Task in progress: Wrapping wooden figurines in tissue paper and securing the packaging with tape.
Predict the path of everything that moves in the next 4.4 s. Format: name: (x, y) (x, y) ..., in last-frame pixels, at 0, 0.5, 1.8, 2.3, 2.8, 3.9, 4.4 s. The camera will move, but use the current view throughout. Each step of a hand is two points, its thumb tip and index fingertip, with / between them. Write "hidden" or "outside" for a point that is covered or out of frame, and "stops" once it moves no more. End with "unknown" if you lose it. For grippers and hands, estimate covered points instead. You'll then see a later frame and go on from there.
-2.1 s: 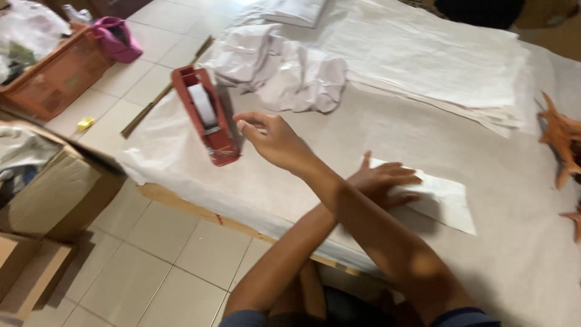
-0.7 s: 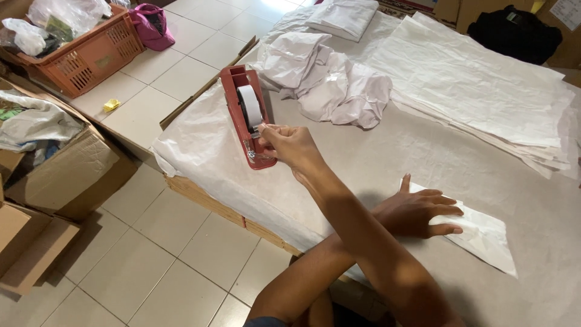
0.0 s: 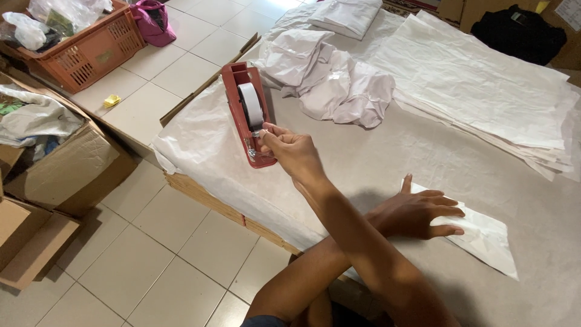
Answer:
strip of clear tape: (258, 132) (261, 136) (260, 138) (257, 138) (257, 135) (282, 149) (478, 210)
left hand: (460, 234)/(462, 214) (461, 235)/(463, 215) (460, 235)/(462, 215) (458, 237)/(462, 217) (460, 237)/(461, 216) (461, 234)/(465, 214) (444, 224)/(452, 209)
right hand: (261, 134)/(262, 148) (258, 141)/(258, 153) (258, 142)/(262, 156) (257, 144)/(264, 161) (256, 141)/(262, 155) (279, 165)/(285, 165) (485, 205)/(476, 214)

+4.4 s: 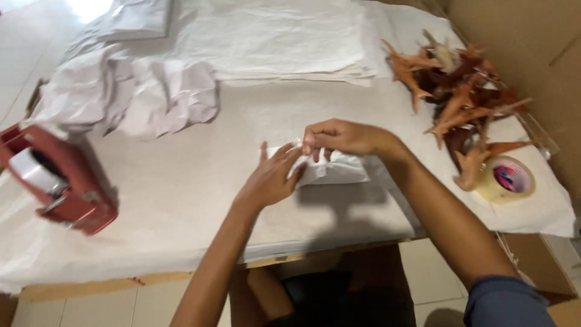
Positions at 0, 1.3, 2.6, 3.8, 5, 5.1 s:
strip of clear tape: (303, 148) (325, 159) (326, 153) (318, 161) stops
left hand: (302, 169)/(305, 152) (310, 167)/(317, 154) (314, 166)/(321, 148) (314, 165)/(320, 161) (313, 169)/(315, 166) (313, 170)/(315, 166)
right hand: (303, 142)/(306, 152) (323, 155)/(326, 162) (327, 149)/(334, 154) (320, 158)/(324, 163) (324, 160)/(333, 163) (325, 160)/(335, 163)

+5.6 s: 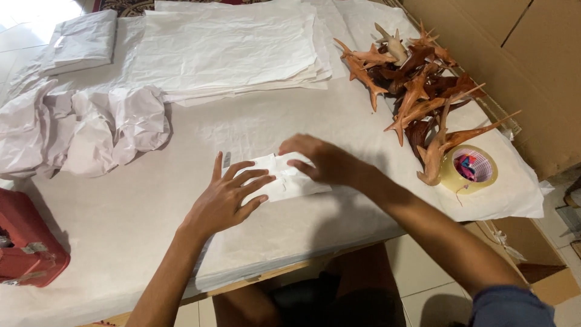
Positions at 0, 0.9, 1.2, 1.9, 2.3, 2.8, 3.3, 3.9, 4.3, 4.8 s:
folded white tissue packet: (280, 178) (272, 178) (273, 178) (270, 181) (271, 181) (262, 196) (258, 185) (260, 176) stops
left hand: (267, 197)/(274, 180) (267, 205)/(263, 186) (271, 211)/(269, 183) (270, 207)/(268, 186) (260, 206)/(262, 182) (217, 185)/(214, 174) (256, 183)/(239, 165) (265, 186)/(230, 160) (273, 199)/(233, 158) (272, 193)/(236, 158)
right hand: (289, 166)/(283, 155) (300, 192)/(285, 179) (297, 197)/(276, 176) (300, 193)/(282, 177) (308, 208)/(298, 182) (286, 174)/(290, 158) (263, 175)/(261, 155) (254, 180)/(258, 156) (258, 168)/(262, 152) (259, 173)/(259, 155)

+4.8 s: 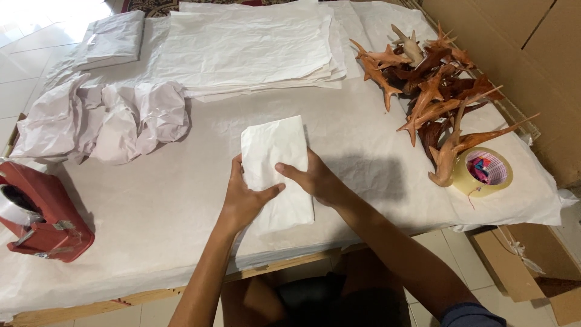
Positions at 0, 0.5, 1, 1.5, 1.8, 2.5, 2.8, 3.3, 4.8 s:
folded white tissue packet: (277, 173) (275, 169) (179, 138) (107, 114) stops
left hand: (286, 188)/(252, 153) (272, 165)/(253, 152) (164, 138)/(145, 129) outside (12, 240)/outside (12, 240)/(5, 235) (9, 240)/(3, 234) (8, 239)/(3, 232) (18, 252)/(7, 239)
right hand: (274, 167)/(275, 151) (276, 164)/(277, 151) (187, 132)/(195, 114) (112, 101)/(130, 92) (76, 139)/(67, 127) (29, 232)/(28, 228) (27, 231)/(25, 228) (21, 230)/(17, 228) (269, 226)/(253, 225)

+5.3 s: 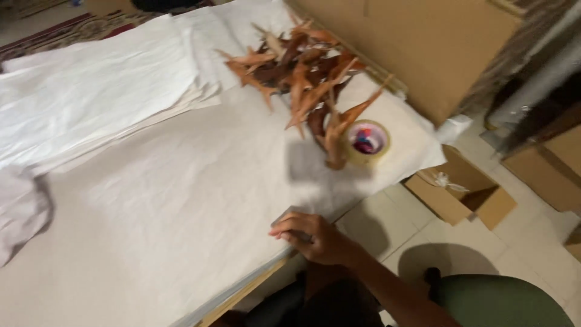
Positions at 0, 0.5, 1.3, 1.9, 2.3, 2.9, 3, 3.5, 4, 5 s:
dark brown wooden fish figurine: (292, 51) (292, 51) (292, 51) (288, 44) (284, 5) (305, 41) (308, 40) (310, 43) (310, 43) (315, 60)
right hand: (282, 235)/(271, 234) (354, 133)/(347, 126) (273, 91)/(297, 76) (297, 35)/(310, 39) outside (310, 20)/(311, 25) (319, 22)/(313, 26) (314, 24)/(300, 22) (309, 17)/(297, 18) (302, 34)/(303, 29)

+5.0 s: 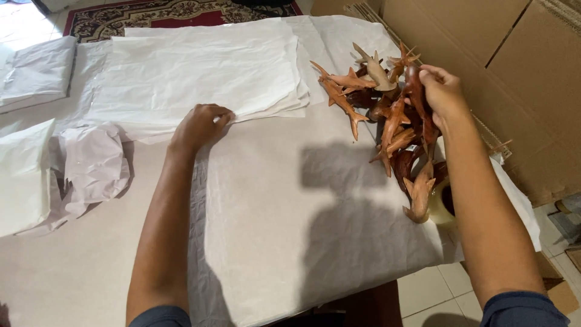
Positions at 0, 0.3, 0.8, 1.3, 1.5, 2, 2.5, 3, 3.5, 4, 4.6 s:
white tissue paper sheet: (200, 74) (198, 73) (201, 76) (216, 77) (226, 115) (215, 256) (231, 239) (237, 242) (242, 245) (244, 236) (243, 237)
left hand: (229, 115)/(234, 117) (225, 115)/(230, 113) (221, 100)/(223, 84) (261, 93)/(257, 90) (288, 167)/(287, 169) (318, 302)/(318, 294) (198, 297)/(184, 253) (206, 288)/(193, 249) (208, 288)/(195, 247) (205, 211)/(195, 181) (190, 198)/(170, 175)
right hand: (416, 71)/(417, 66) (404, 81)/(410, 69) (409, 83)/(418, 79) (397, 56)/(387, 58) (372, 84)/(356, 91) (343, 195)/(354, 156) (349, 210)/(342, 181) (300, 235)/(299, 199) (262, 223)/(257, 184) (264, 224)/(258, 193) (277, 225)/(273, 193)

